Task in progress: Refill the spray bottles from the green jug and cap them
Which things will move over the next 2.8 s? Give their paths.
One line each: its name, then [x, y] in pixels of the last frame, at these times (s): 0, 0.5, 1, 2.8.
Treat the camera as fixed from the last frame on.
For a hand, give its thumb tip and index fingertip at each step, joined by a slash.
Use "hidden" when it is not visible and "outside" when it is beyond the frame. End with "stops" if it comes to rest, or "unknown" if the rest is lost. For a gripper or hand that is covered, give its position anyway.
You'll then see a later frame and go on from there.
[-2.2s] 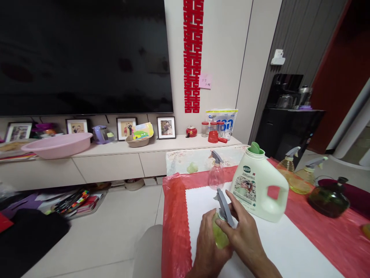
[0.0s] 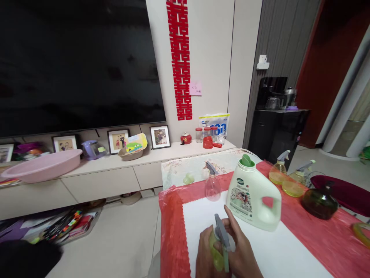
grey and green trigger spray head: [222, 233] [223, 231] [228, 225] [209, 216]
right hand: [216, 238]/[224, 209] [218, 243]/[219, 211] [223, 234]/[222, 207] unknown

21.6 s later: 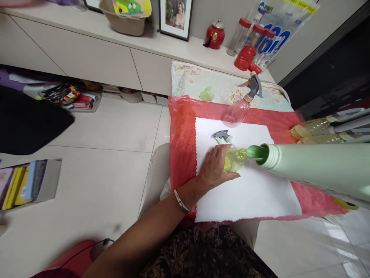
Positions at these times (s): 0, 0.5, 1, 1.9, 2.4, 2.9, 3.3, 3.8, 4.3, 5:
yellow translucent spray bottle: [234, 160] [231, 160] [227, 155] [229, 158] [228, 156] [229, 157] stops
grey and green trigger spray head: [221, 136] [221, 136] [221, 136] [221, 136] [221, 136] [221, 136] [221, 136] [221, 136] [231, 130] [320, 108]
pale green detergent jug: hidden hidden hidden [290, 135] [312, 137] stops
left hand: [239, 177]/[232, 146] [239, 178]/[230, 145] [237, 169]/[224, 142] [236, 172]/[229, 145] [236, 170]/[226, 144] unknown

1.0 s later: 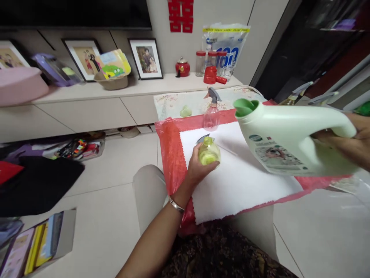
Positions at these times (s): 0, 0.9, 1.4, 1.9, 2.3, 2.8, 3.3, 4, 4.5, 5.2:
grey and green trigger spray head: [202, 139] [202, 139] [202, 139] [202, 139] [202, 139] [202, 139] [208, 132] [233, 98] [224, 125] [223, 126]

